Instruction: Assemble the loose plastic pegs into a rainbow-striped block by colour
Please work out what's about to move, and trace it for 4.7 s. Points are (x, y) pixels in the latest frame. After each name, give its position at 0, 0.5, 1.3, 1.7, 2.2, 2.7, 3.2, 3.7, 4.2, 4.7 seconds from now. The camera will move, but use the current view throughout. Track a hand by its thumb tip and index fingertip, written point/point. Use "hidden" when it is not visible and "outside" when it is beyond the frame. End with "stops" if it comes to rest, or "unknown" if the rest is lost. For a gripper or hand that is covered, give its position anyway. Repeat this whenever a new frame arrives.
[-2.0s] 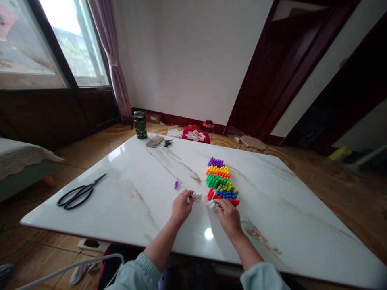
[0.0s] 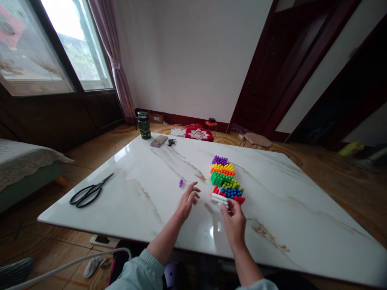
small purple peg piece: (181, 183) (181, 183) (181, 183) (181, 183) (192, 180) (199, 196) (210, 217) (248, 213) (238, 163) (229, 160)
left hand: (195, 190)/(198, 182) (201, 196)/(204, 195) (201, 196)/(204, 195) (190, 192)/(193, 182) (188, 192)/(190, 187) (198, 193)/(202, 193) (206, 215)/(211, 214) (201, 189)/(199, 180) stops
right hand: (223, 204)/(225, 199) (232, 204)/(229, 200) (242, 202)/(242, 196) (216, 212)/(213, 209) (208, 219)/(204, 220) (210, 218)/(206, 212) (209, 218)/(206, 214) (245, 213)/(247, 208) (238, 163)/(237, 162) (230, 162)/(228, 161)

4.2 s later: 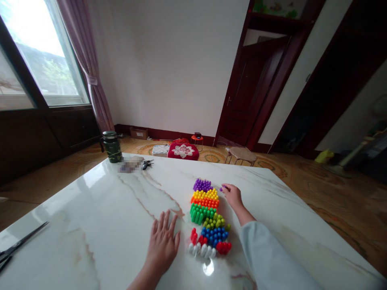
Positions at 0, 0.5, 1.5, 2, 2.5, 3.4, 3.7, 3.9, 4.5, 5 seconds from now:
small purple peg piece: (222, 189) (213, 184) hidden hidden hidden hidden hidden hidden hidden hidden
left hand: (176, 232)/(177, 216) (177, 233)/(178, 215) (181, 233)/(175, 215) (180, 233)/(176, 217) (179, 232)/(176, 216) (180, 236)/(183, 228) (188, 255)/(190, 236) (190, 259)/(190, 238) (196, 259)/(193, 235) (192, 249)/(191, 236)
right hand: (223, 188)/(221, 186) (214, 186)/(212, 184) unknown

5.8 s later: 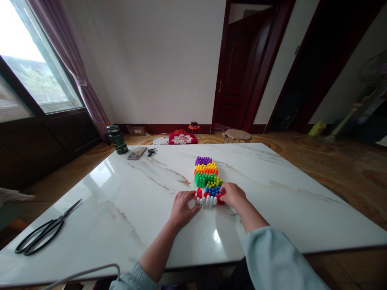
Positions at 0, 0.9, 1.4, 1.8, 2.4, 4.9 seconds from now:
red peg cluster: (220, 198) (201, 182) (201, 187) stops
right hand: (223, 199)/(220, 194) (205, 179)/(203, 177) (204, 181)/(203, 180) (223, 168)/(223, 166) (212, 203)/(211, 200) unknown

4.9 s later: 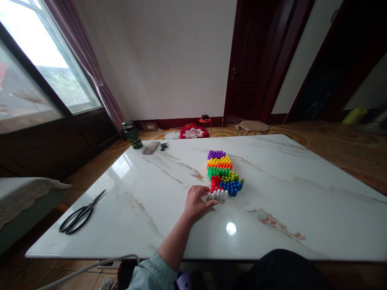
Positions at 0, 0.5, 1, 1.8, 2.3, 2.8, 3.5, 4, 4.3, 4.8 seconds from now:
white peg piece: (211, 196) (211, 196) (211, 196) (215, 191) (201, 188) (190, 185) (175, 187) (164, 189) stops
white peg piece: (223, 195) (223, 195) (223, 195) (221, 188) (206, 189) (228, 167) (198, 170) (180, 173) stops
left hand: (216, 201)/(211, 192) (216, 201)/(210, 192) (212, 199)/(210, 195) (205, 190)/(205, 187) (201, 189)/(201, 196) (189, 182)/(191, 190) (183, 183)/(177, 178) (208, 181)/(206, 172) (219, 183)/(216, 176) (208, 177)/(210, 177)

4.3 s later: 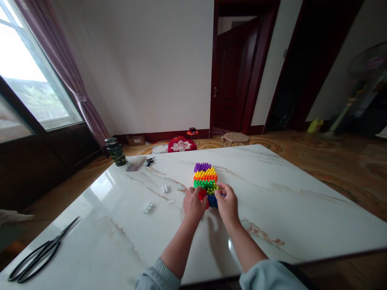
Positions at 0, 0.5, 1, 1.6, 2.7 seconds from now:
red peg cluster: (202, 194) (197, 191) (192, 195) (162, 204) (173, 214)
left hand: (205, 196)/(202, 189) (194, 191)/(196, 190) (186, 193)/(190, 196) (159, 198)/(166, 203) (164, 208)/(168, 216)
right hand: (217, 189)/(216, 184) (215, 191)/(214, 186) (195, 196)/(195, 189) unknown

